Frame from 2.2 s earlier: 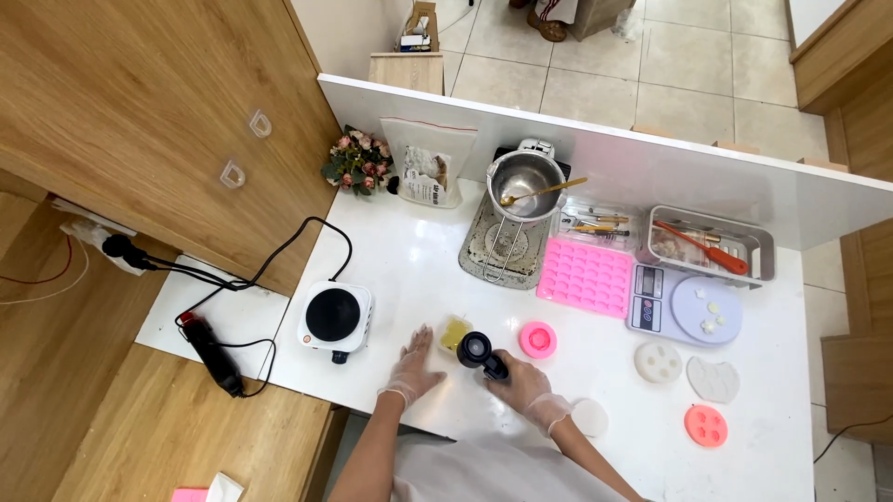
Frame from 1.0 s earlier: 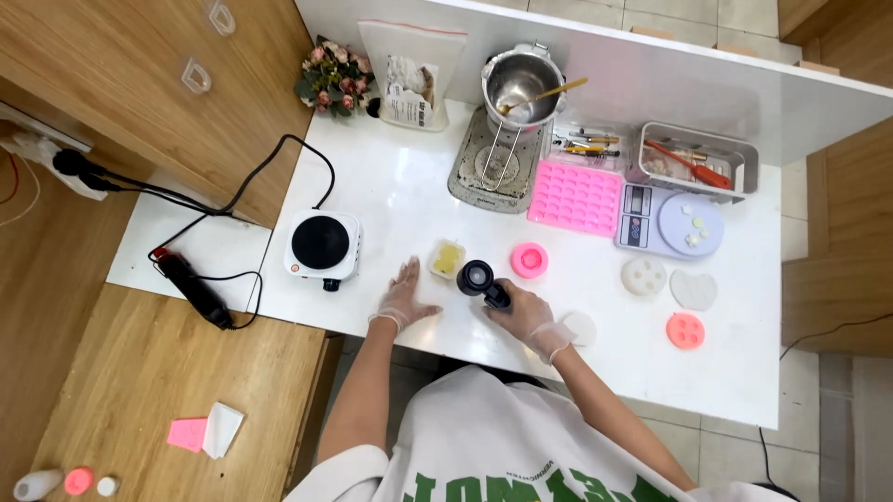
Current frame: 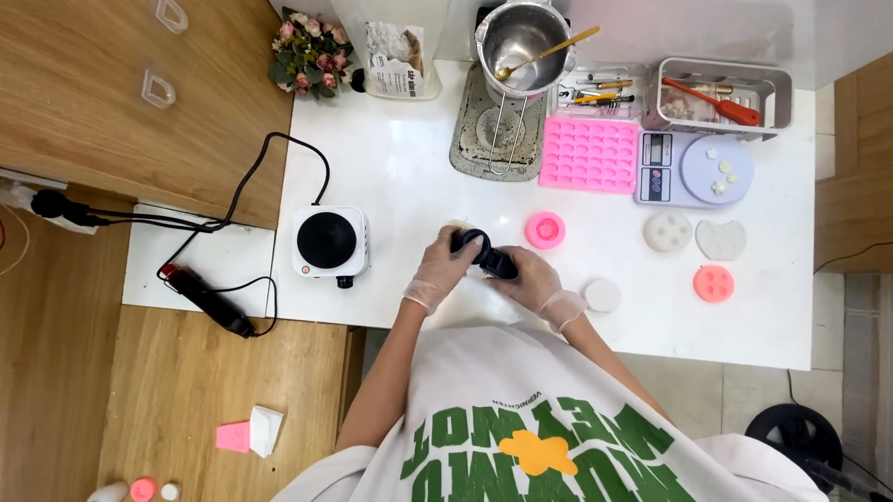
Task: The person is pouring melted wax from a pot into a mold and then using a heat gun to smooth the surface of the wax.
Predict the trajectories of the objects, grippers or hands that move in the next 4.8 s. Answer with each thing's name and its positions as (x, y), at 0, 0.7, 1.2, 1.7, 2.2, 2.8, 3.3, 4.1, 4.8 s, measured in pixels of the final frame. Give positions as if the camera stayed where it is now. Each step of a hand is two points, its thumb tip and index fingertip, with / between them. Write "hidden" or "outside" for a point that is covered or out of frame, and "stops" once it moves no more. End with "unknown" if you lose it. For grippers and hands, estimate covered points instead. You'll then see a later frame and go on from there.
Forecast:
dark handheld blower: (481, 252) (483, 254) (491, 254) (494, 254) (503, 270) (502, 266) stops
small clear mold with yellow wax: (455, 229) (455, 229) (455, 229) (455, 229) (455, 229) (455, 229) (455, 229) (457, 252) (461, 249)
left hand: (483, 241)/(465, 236) (487, 239)/(468, 234) (503, 257)/(477, 237) (504, 257)/(471, 242) (444, 261)/(431, 247) (447, 279)/(434, 258) (447, 280)/(434, 256) (463, 278)/(445, 231) (464, 276)/(448, 233)
right hand: (491, 289)/(498, 254) (494, 286)/(506, 261) (498, 284)/(504, 259) (498, 282)/(508, 254) (502, 294)/(508, 268) (503, 291)/(510, 258) (508, 289)/(517, 262) (489, 288)/(506, 236) (505, 285)/(519, 256)

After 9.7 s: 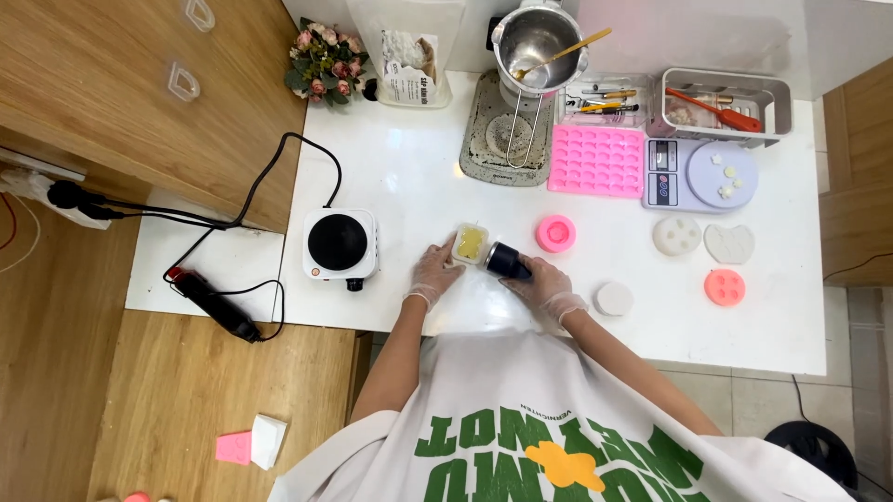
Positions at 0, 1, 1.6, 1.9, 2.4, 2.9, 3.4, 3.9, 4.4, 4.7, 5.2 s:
dark handheld blower: (507, 262) (503, 255) (501, 261) (501, 258) (528, 219) (508, 228) (526, 240) (541, 255) (538, 260) stops
left hand: (462, 270)/(455, 236) (521, 266)/(480, 226) (505, 242)/(492, 247) (514, 244)/(495, 249) (456, 262)/(435, 243) (485, 267)/(444, 238) (479, 266)/(452, 241) (476, 268)/(453, 243) (469, 271)/(456, 240) (464, 274)/(462, 240) (459, 270)/(476, 240)
right hand: (504, 284)/(513, 256) (509, 279)/(515, 247) (512, 290)/(521, 253) (504, 289)/(518, 254) (513, 241)/(530, 232) (497, 242)/(515, 240) (512, 253)/(531, 252) (524, 268)/(544, 267) (523, 274)/(542, 272) stops

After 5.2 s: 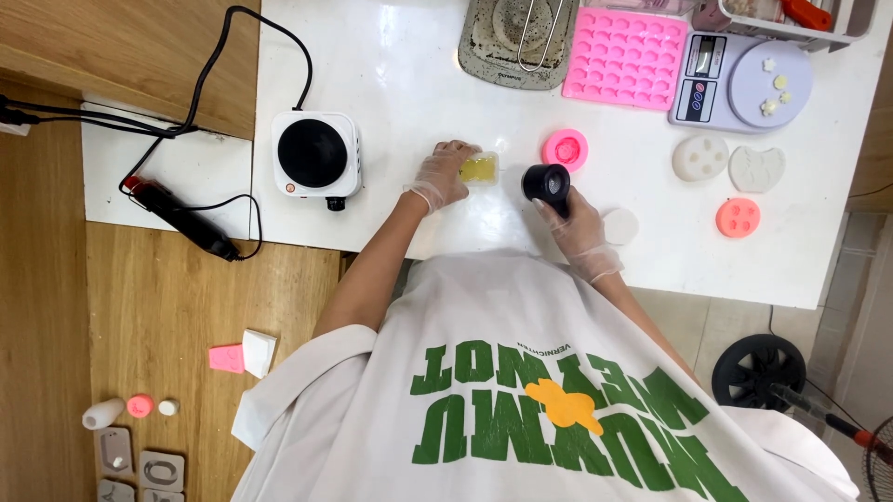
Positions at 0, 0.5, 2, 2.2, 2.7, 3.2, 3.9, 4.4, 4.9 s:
dark handheld blower: (548, 187) (546, 196) (526, 154) (524, 156) (523, 154) (502, 124) (501, 173) (499, 198) (547, 161)
left hand: (457, 188)/(477, 152) (460, 186)/(487, 151) (462, 192)/(457, 153) (461, 192)/(456, 153) (461, 193)/(456, 153) (462, 192)/(456, 152) (467, 195)/(450, 148) (473, 197)/(449, 143) (477, 196)/(452, 144)
right hand: (531, 203)/(552, 201) (531, 217)/(553, 209) (515, 184)/(543, 171) (514, 186)/(542, 172) (514, 185)/(542, 170) (493, 154)/(517, 141) (497, 198)/(518, 178) (494, 223)/(510, 200) (522, 183)/(547, 174)

